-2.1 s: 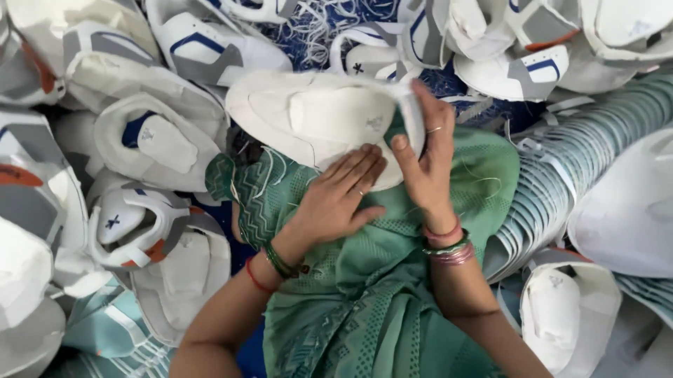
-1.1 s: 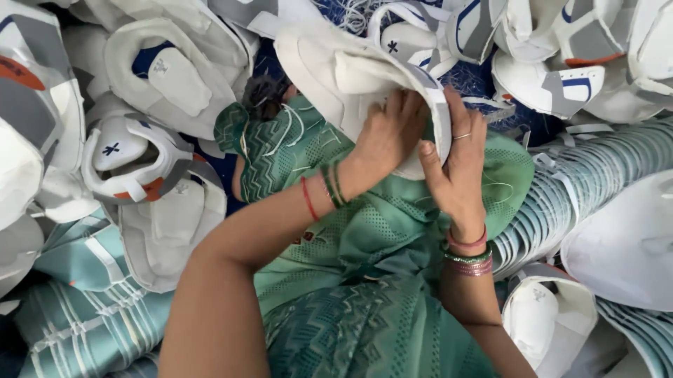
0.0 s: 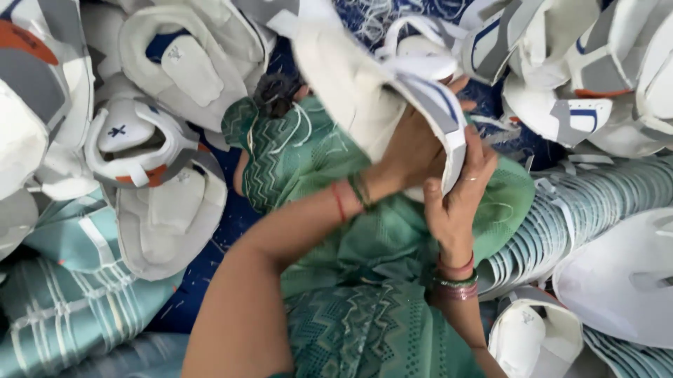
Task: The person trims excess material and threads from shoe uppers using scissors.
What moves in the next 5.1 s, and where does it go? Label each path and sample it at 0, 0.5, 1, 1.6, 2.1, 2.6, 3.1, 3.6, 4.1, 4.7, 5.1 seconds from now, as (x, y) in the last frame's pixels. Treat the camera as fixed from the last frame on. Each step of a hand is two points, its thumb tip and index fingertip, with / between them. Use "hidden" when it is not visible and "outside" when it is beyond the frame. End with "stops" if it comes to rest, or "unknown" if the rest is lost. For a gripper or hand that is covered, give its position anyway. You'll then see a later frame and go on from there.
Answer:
white shoe upper with grey and blue trim: (384, 100) (401, 98) (411, 87) (473, 100) (396, 133) (424, 153) (442, 155) (450, 114) (364, 60) hidden hidden
black-handled metal scissors: (278, 92) (278, 92) (278, 92) (278, 92) (278, 92) (278, 92) (278, 92) (278, 92) (279, 79) (280, 69) (234, 60)
left hand: (466, 149)/(470, 106) (457, 112)/(461, 86) (433, 104)/(462, 79) (298, 110)/(308, 103) (383, 92)/(384, 51) (385, 214)/(398, 211) (380, 242)/(406, 236) (362, 125)/(376, 81) (282, 8)/outside (293, 82)/(273, 83) (206, 75)/(204, 60)
right hand: (431, 179)/(472, 130) (434, 175)/(478, 136) (424, 174)/(475, 137) (538, 179)/(487, 144) (474, 178)/(426, 150) (464, 177)/(461, 156) (467, 216)/(465, 202) (453, 192)/(449, 166) (476, 168)/(501, 156) (454, 155)/(462, 144) (433, 57)/(434, 32)

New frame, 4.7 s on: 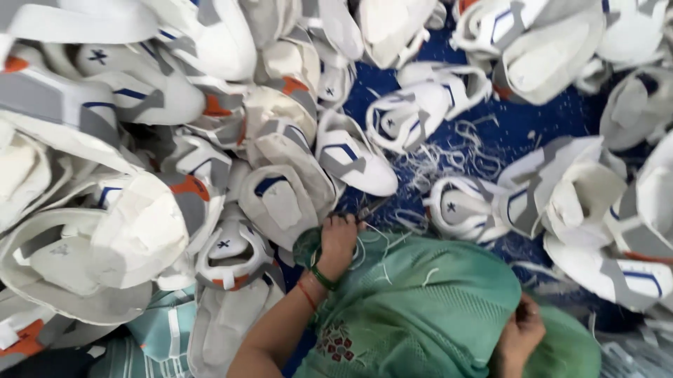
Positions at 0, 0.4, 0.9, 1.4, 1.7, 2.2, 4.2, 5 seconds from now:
black-handled metal scissors: (355, 214) (330, 210) (261, 204) (337, 261) (350, 241) (392, 258) (385, 227) (426, 277)
white shoe upper with grey, blue and orange trim: (355, 155) (355, 155) (343, 174) (472, 216) (546, 286) (562, 321) hidden (531, 288)
left hand: (364, 225)/(349, 224) (310, 219)/(311, 210) (233, 239)/(225, 226) (368, 282)/(363, 267) (401, 290)/(397, 273) (444, 336)/(436, 302) (402, 270)/(386, 255) (456, 334)/(451, 305)
right hand: (509, 300)/(515, 290) (475, 218)/(474, 201) (347, 193)/(357, 180) (485, 210)/(480, 216) (533, 268)/(513, 259) (548, 324)/(541, 305) unknown

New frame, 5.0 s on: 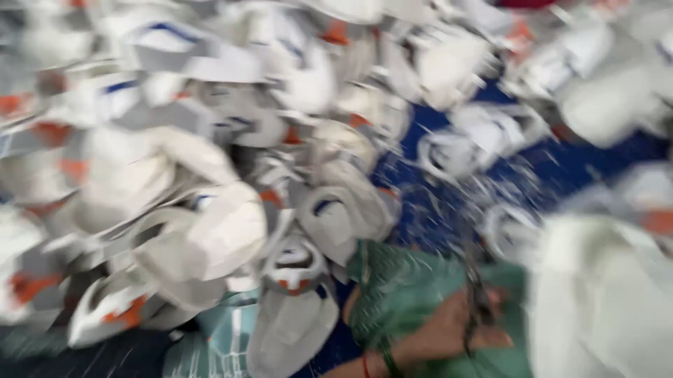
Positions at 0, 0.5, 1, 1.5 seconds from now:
black-handled metal scissors: (473, 281) (466, 267) (441, 295) (506, 337)
white shoe upper with grey, blue and orange trim: (599, 299) (578, 289) (661, 321) outside
left hand: (501, 332)/(498, 307) (505, 315)/(496, 303) (458, 321)/(452, 304) (496, 365)/(479, 340)
right hand: (532, 287)/(528, 265) (649, 356)/(613, 314) outside outside

